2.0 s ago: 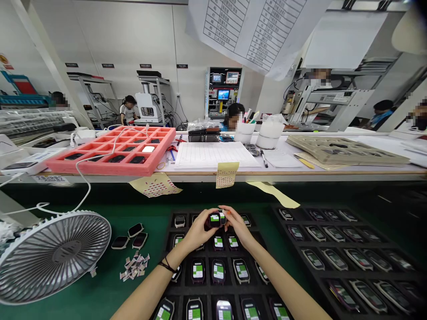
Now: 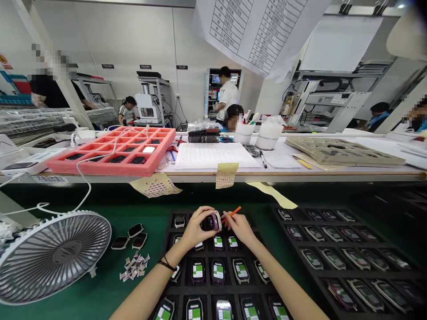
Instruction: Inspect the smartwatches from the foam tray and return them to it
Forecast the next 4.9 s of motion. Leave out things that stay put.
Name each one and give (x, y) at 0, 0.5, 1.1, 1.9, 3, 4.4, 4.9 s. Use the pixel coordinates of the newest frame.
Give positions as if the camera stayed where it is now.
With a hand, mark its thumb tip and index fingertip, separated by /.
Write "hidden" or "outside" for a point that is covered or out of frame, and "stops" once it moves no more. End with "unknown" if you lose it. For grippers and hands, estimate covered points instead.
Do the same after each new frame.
orange stick tool: (234, 212) (243, 214) (243, 216) (242, 217) (242, 218) hidden (228, 220)
purple smartwatch: (209, 223) (208, 222) (208, 222) (209, 223) (209, 222) (204, 209) (164, 213)
left hand: (218, 230)/(218, 213) (216, 230)/(216, 212) (216, 229)/(216, 212) (217, 231)/(217, 213) (216, 230)/(216, 213) (211, 215)/(203, 204) (171, 218)/(165, 208)
right hand: (224, 212)/(222, 221) (239, 209)/(230, 217) (237, 212)/(228, 219) stops

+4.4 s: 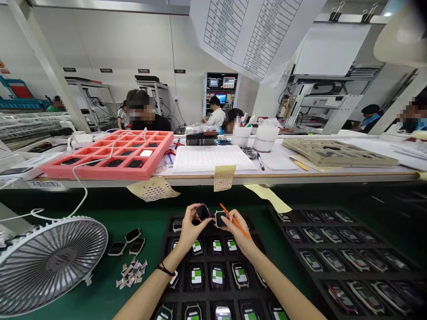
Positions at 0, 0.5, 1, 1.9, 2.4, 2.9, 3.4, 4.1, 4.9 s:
orange stick tool: hidden (227, 223) (241, 214) (248, 222) (255, 217) (231, 217) stops
purple smartwatch: (202, 212) (162, 218) (155, 239) stops
silver smartwatch: (175, 244) (175, 244) (175, 244) (178, 245) (190, 230) (201, 223) stops
silver smartwatch: hidden (244, 225) (244, 225) (242, 224) (242, 216) (218, 216) (217, 220) stops
left hand: (210, 219)/(202, 207) (169, 222)/(163, 212) (158, 239)/(160, 231) (180, 237)/(183, 237) (192, 217)/(194, 220) (204, 225)/(203, 215) (205, 221)/(207, 219) (207, 223)/(207, 218) (202, 219)/(206, 217)

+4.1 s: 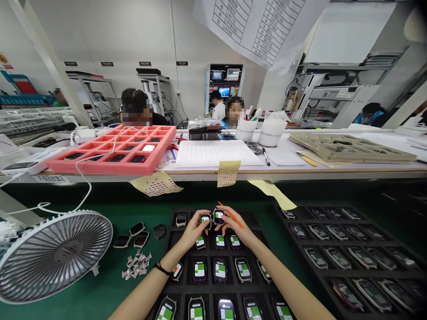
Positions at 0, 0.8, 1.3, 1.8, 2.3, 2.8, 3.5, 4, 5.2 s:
left hand: (210, 218)/(210, 213) (205, 214)/(209, 212) (209, 218)/(208, 210) (207, 216)/(207, 210) (207, 216)/(207, 210) (209, 219)/(205, 208) (205, 215)/(208, 211) (204, 216)/(205, 205) (205, 216)/(203, 203)

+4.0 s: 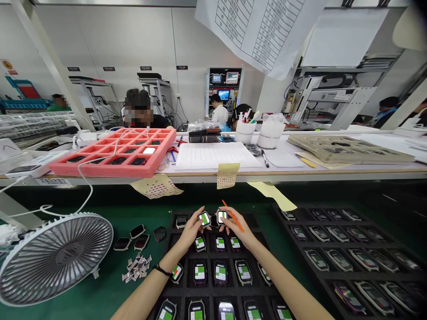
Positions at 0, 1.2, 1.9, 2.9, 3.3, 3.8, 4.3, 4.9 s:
orange stick tool: (233, 215) (232, 215) (234, 214) (234, 214) (231, 215) (231, 214) (224, 224) (226, 226)
silver smartwatch: (204, 218) (203, 216) (203, 223) (202, 223) (202, 221) (203, 218) (209, 226) (207, 229)
silver smartwatch: (222, 217) (221, 215) (225, 216) (224, 214) (220, 214) (221, 214) (218, 225) (216, 228)
left hand: (204, 218)/(205, 206) (205, 218)/(203, 205) (205, 214)/(208, 215) (205, 215)/(208, 215) (206, 217)/(207, 212) (212, 225)/(207, 209) (215, 235)/(216, 216) (215, 235)/(215, 218)
right hand: (221, 217)/(219, 210) (220, 218)/(219, 209) (221, 217)/(222, 211) (221, 217)/(220, 205) (222, 216)/(219, 204) (225, 213)/(220, 204) (215, 223)/(210, 217) (217, 226)/(210, 218)

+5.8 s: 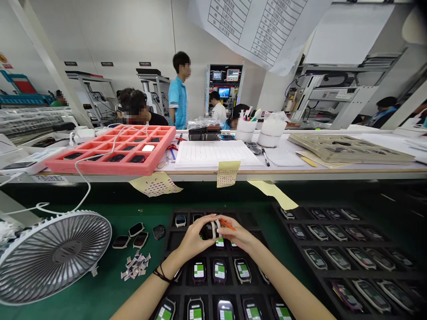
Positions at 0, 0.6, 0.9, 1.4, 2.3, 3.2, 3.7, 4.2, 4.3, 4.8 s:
orange stick tool: (227, 225) (225, 228) (225, 227) (240, 218) (240, 222) (239, 223) (240, 224) (239, 223) (246, 217) (254, 212)
right hand: (217, 230)/(213, 220) (214, 232)/(211, 224) (213, 230)/(209, 221) (238, 207)/(229, 222) (239, 209)/(229, 226) (237, 210)/(226, 228) (238, 211)/(228, 228) (241, 210)/(228, 223) (243, 207)/(230, 217) (222, 216)/(229, 224)

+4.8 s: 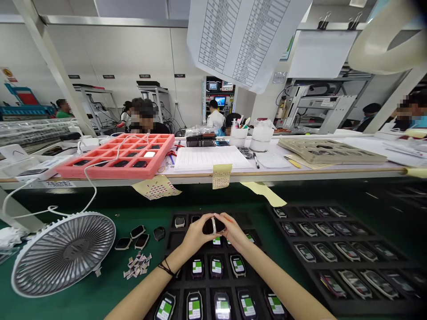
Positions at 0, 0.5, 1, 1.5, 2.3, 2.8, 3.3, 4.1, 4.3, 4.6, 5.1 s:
orange stick tool: (246, 211) (252, 208) (253, 207) (220, 218) (221, 225) (221, 220) (221, 214) stops
silver smartwatch: (209, 226) (229, 218) (228, 220) (228, 220) (228, 220) hidden hidden hidden hidden hidden hidden
silver smartwatch: (219, 225) (242, 213) (241, 220) stops
silver smartwatch: hidden hidden (197, 241) (198, 241) (198, 235) (200, 218) (201, 223) (201, 223) (201, 223) (201, 222) (200, 219)
purple smartwatch: (216, 240) (216, 240) (216, 240) (216, 240) (214, 240) (215, 219) stops
left hand: (218, 235)/(216, 216) (239, 225)/(236, 215) (196, 221)/(196, 224) (197, 233)/(195, 236) (198, 224)/(199, 227) (198, 213)/(200, 213) (200, 216)/(204, 217) (202, 218)/(203, 216) (202, 219)/(204, 216) (199, 216)/(203, 216) (204, 221)/(202, 214)
right hand: (217, 215)/(225, 222) (240, 210)/(246, 213) (240, 215)/(247, 217) (215, 233)/(213, 235) (211, 234)/(209, 234) (214, 212)/(211, 215) (213, 222)/(211, 215) (215, 219)/(211, 214) stops

